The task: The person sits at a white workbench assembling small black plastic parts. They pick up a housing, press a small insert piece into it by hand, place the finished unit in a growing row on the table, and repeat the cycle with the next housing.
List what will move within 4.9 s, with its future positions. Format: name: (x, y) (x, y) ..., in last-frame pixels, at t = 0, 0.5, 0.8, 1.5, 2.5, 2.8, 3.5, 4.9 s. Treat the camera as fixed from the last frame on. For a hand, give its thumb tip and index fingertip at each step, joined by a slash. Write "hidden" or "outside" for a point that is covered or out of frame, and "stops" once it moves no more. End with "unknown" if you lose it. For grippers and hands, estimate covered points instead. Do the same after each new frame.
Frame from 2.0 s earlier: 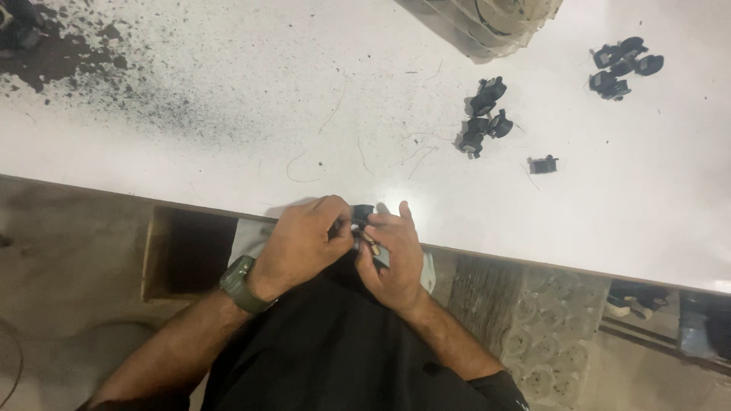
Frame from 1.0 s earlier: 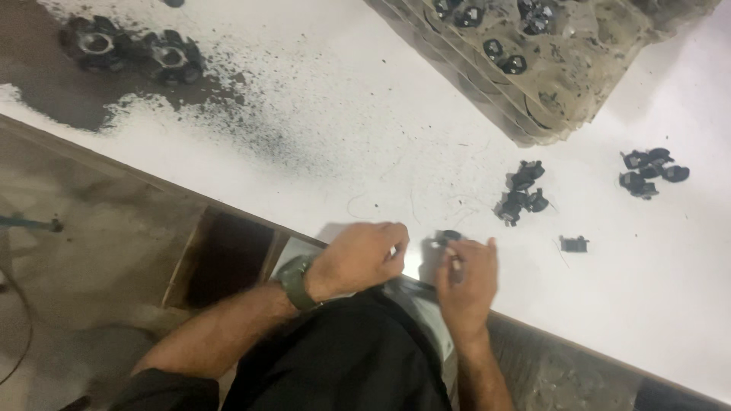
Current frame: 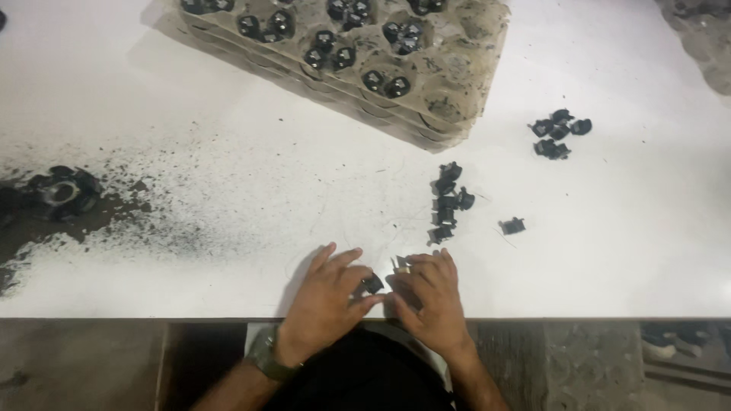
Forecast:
small black coil bobbin: (371, 283) (359, 311) (364, 312) (357, 309) (358, 311) (353, 309) (354, 313) (362, 315)
small blade with taped grip: (399, 266) (378, 293) (380, 297) (373, 338) (376, 349) hidden hidden (380, 316)
left hand: (377, 293)/(367, 270) (358, 329)/(355, 299) (349, 324)/(358, 309) (348, 325)/(346, 319) (348, 321)/(346, 320) (344, 321)/(345, 318) (336, 321)/(334, 314) (348, 327)/(341, 323)
right hand: (397, 297)/(394, 277) (365, 327)/(375, 305) (363, 325)/(376, 307) (362, 332)/(368, 324) (363, 334)/(368, 331) (362, 338)/(365, 335) (368, 330)/(366, 326) (373, 331)/(376, 320)

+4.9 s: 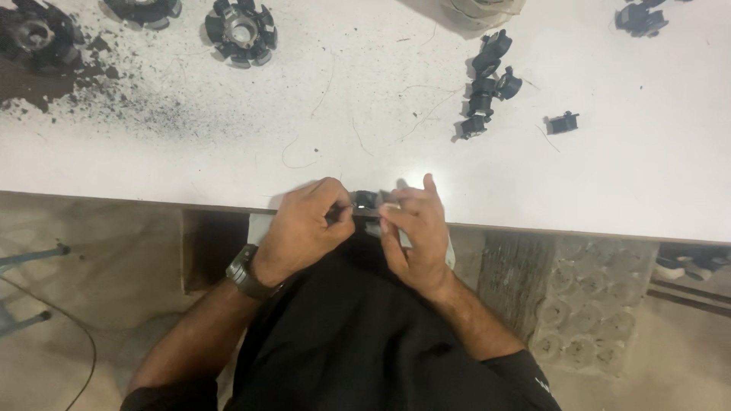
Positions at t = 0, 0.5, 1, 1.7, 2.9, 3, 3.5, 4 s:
small black coil bobbin: (365, 201) (364, 202) (402, 180) hidden hidden hidden hidden hidden
small blade with taped grip: (385, 203) (380, 235) (423, 207) hidden (504, 51) (433, 73) (434, 161) (410, 188)
bunch of small black bobbins: (489, 81) (489, 81) (489, 81) (515, 42) outside stops
black stator with metal hub: (241, 31) (241, 31) (241, 31) (241, 31) (241, 31) (241, 31) (274, 35) (344, 177)
left hand: (350, 212)/(341, 207) (352, 210)/(344, 207) (365, 211)/(363, 206) (315, 211)/(315, 206) (370, 213)/(397, 143) (327, 261)/(348, 202) (315, 64)/(275, 11) (367, 211)/(345, 137)
right hand: (377, 219)/(380, 206) (370, 227)/(371, 218) (413, 203)/(419, 192) (483, 75)/(490, 60) (508, 42)/(518, 8) (426, 73)/(426, 46) (429, 171)/(426, 165) (411, 200)/(425, 184)

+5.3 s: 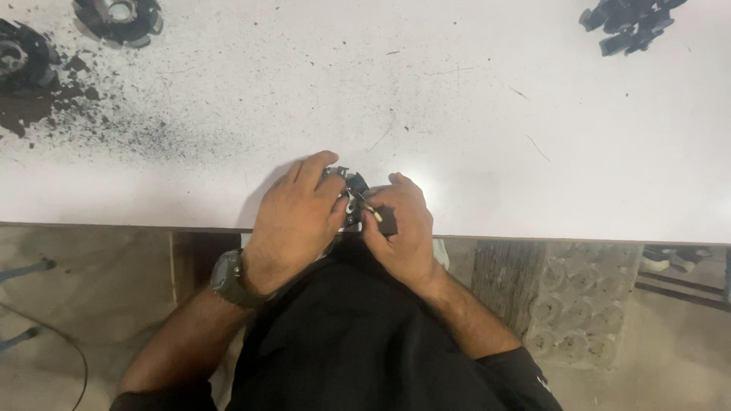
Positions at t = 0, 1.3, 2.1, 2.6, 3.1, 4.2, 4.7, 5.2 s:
small blade with taped grip: (372, 211) (367, 213) (371, 204) (371, 204) (370, 201) (360, 218) (359, 218) (457, 173)
black stator with metal hub: (340, 201) (337, 199) (336, 201) (339, 202) (338, 206) (338, 209) (342, 209) (436, 170)
left hand: (344, 204)/(341, 184) (343, 198)/(337, 193) (329, 190)/(327, 175) (328, 192)/(328, 179) (329, 199)/(335, 189) (324, 208)/(319, 199) (328, 208)/(322, 202) unknown
right hand: (368, 213)/(375, 200) (361, 209)/(364, 201) (364, 199)/(369, 191) (364, 200)/(369, 192) (361, 199)/(366, 190) (351, 213)/(355, 205) (355, 213)/(355, 206) (450, 174)/(457, 166)

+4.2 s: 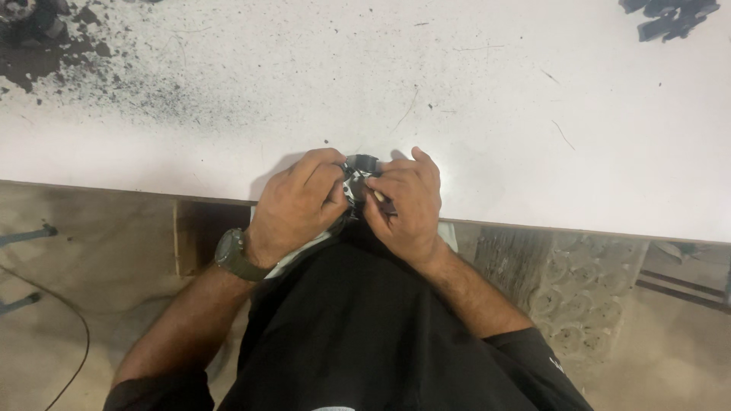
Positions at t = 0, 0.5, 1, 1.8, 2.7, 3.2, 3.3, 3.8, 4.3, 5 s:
small blade with taped grip: (377, 195) (376, 195) (479, 155) (414, 181) (402, 196) (401, 192) (404, 191) (401, 195) (407, 188) (406, 182)
black stator with metal hub: (355, 185) (356, 186) (456, 153) (514, 137) stops
right hand: (368, 190)/(373, 182) (371, 190)/(373, 183) (471, 155)/(480, 147) (409, 180)/(418, 169) (394, 193)/(403, 181) (394, 190)/(401, 178) (396, 190)/(403, 177) (392, 190)/(394, 180) (400, 182)/(406, 174) (398, 184)/(404, 172)

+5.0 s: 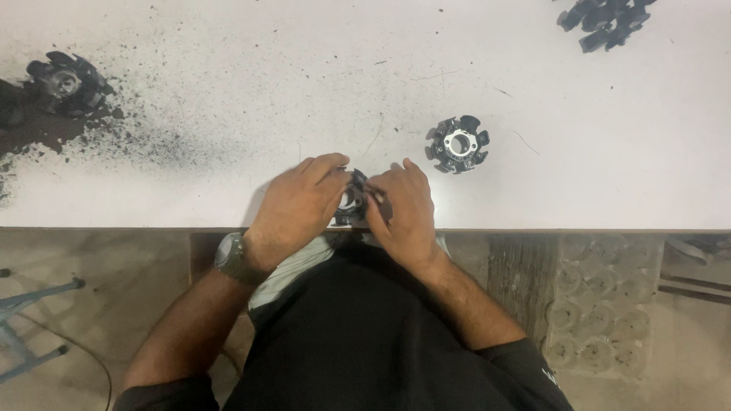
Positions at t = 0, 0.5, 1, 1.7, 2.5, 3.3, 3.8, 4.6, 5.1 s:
small blade with taped grip: (375, 194) (368, 204) (363, 208) (447, 173) (431, 175) (381, 199) (375, 202) (374, 202) (381, 197)
black stator with metal hub: (345, 199) (345, 201) (345, 202) (428, 171) (462, 150) stops
black stator with metal hub: (65, 83) (65, 83) (65, 83) (217, 142) (346, 192) (347, 192) (346, 191) stops
right hand: (369, 197)/(370, 185) (362, 206)/(360, 192) (356, 206)/(355, 193) (440, 173)/(445, 164) (429, 180)/(440, 170) (374, 198)/(378, 183) (369, 205)/(369, 191) (367, 200)/(366, 190) (374, 194)/(378, 186)

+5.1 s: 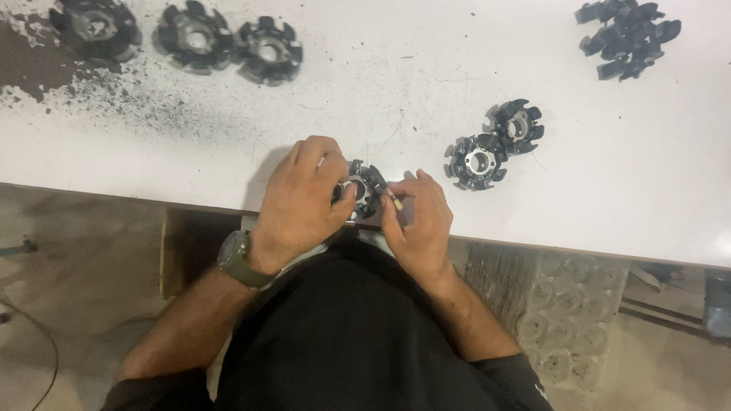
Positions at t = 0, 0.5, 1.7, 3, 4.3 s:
small blade with taped grip: (394, 200) (390, 197) (377, 211) (432, 212) (408, 204)
black stator with metal hub: (356, 190) (356, 190) (357, 200) (414, 204) (467, 183)
black stator with metal hub: (268, 51) (268, 51) (268, 51) (349, 57) (375, 206)
left hand: (349, 189)/(340, 173) (350, 182)/(351, 166) (345, 202)/(346, 188) (355, 99)/(379, 14) (372, 207)/(364, 201)
right hand: (386, 196)/(392, 188) (381, 193)/(387, 184) (366, 207)/(372, 197) (421, 207)/(428, 200) (400, 199)/(405, 189)

